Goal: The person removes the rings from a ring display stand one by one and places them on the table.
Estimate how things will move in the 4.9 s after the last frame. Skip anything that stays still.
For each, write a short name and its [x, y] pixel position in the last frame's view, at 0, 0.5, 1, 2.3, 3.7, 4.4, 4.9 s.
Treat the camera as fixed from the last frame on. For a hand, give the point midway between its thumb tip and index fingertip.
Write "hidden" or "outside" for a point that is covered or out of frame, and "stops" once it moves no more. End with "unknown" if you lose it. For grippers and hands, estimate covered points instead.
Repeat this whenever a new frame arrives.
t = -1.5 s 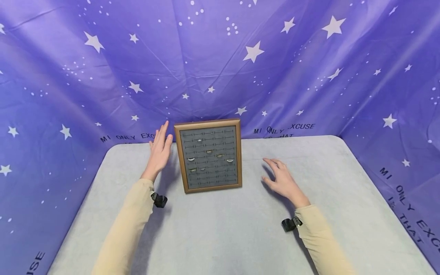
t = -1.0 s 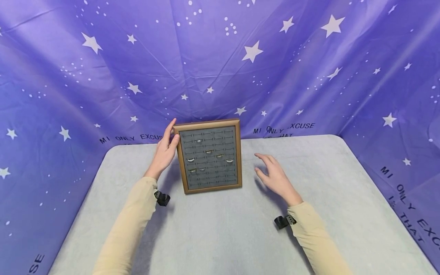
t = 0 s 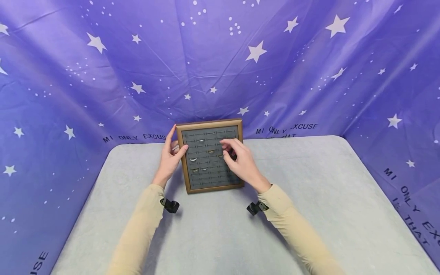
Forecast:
small silver ring: [201, 141] [201, 141] [201, 141] [204, 144] [237, 156] [254, 160] [261, 163]
right hand: [225, 147] [208, 141] [203, 143] [208, 147] [241, 158] [258, 161] [265, 164]

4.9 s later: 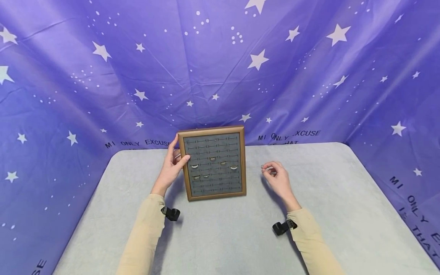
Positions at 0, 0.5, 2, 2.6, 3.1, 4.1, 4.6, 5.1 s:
right hand: [267, 170] [270, 172] [266, 165] [254, 160] [233, 162] [215, 161] stops

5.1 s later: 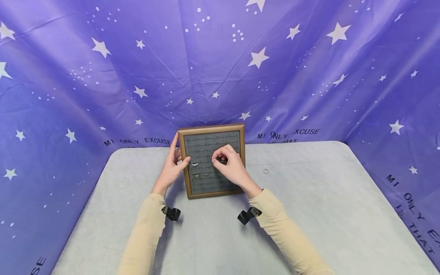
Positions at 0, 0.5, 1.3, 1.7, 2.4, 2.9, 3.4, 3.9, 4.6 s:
thin gold ring: [212, 160] [219, 161] [233, 167] [237, 167] [257, 170] [268, 173] [274, 174] [275, 171] [276, 171]
right hand: [216, 161] [221, 163] [237, 168] [242, 169] [262, 172] [273, 174] [278, 175] [280, 173] [280, 172]

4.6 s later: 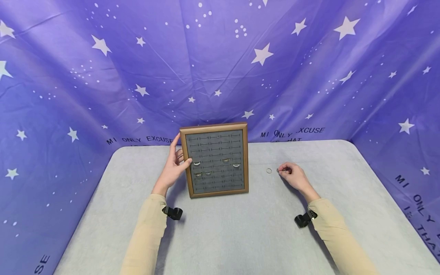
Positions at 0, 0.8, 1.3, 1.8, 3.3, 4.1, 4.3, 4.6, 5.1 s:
right hand: [284, 172] [289, 170] [284, 171] [271, 172] [224, 173] [203, 168] [201, 167] [200, 167] [197, 167]

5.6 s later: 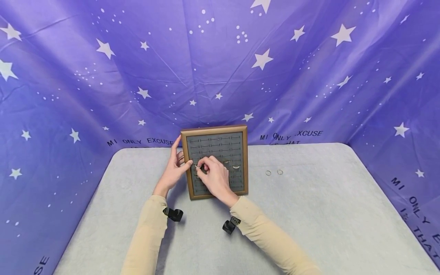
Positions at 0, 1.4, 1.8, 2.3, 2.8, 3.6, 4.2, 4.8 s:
wide silver ring: [197, 168] [216, 173] [224, 172] [232, 173] [242, 172] [258, 173] [273, 176] [283, 178]
right hand: [200, 168] [219, 174] [227, 174] [236, 175] [246, 174] [261, 175] [276, 179] [287, 178]

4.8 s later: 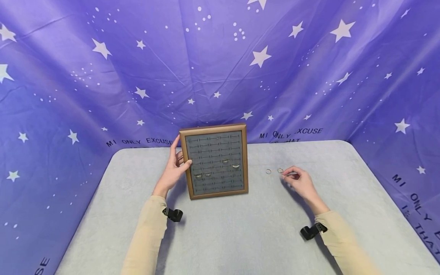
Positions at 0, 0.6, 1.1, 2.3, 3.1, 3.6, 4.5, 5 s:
wide silver ring: [283, 176] [289, 173] [290, 170] hidden [291, 170] stops
right hand: [287, 177] [294, 172] [296, 171] [288, 171] [273, 174] [253, 168] [230, 163] [228, 164]

